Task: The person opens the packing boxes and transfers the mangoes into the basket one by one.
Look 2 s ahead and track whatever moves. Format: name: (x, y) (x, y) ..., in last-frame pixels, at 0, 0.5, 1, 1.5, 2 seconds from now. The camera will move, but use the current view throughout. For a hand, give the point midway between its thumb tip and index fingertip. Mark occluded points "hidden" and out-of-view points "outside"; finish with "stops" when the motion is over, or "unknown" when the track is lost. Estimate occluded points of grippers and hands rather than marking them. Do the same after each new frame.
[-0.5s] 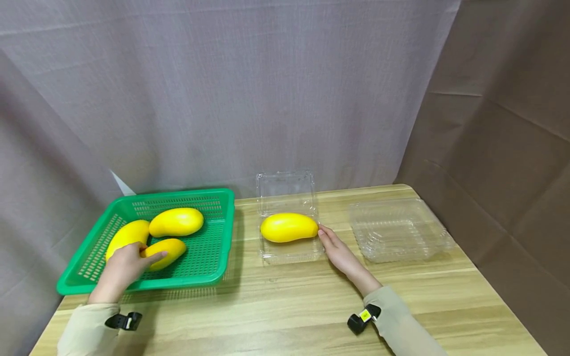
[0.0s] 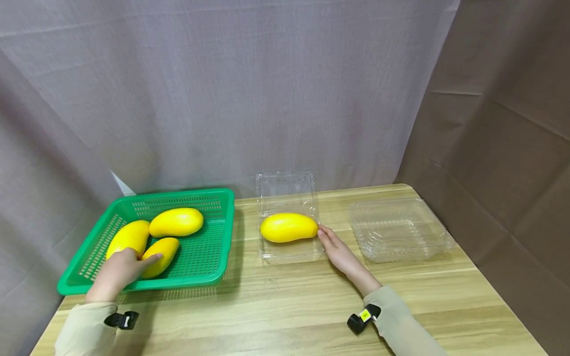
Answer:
left hand: (162, 262) (161, 260) (162, 256) (178, 231) (216, 205)

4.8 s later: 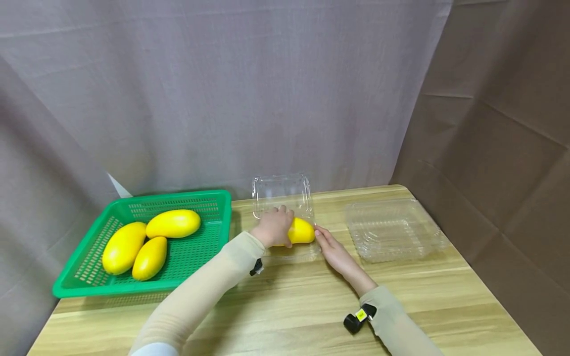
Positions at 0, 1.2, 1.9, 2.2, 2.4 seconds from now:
large yellow mango: (288, 230) (288, 227) (291, 217) (290, 206) (291, 192)
left hand: (301, 231) (300, 226) (301, 218) (301, 205) (299, 194)

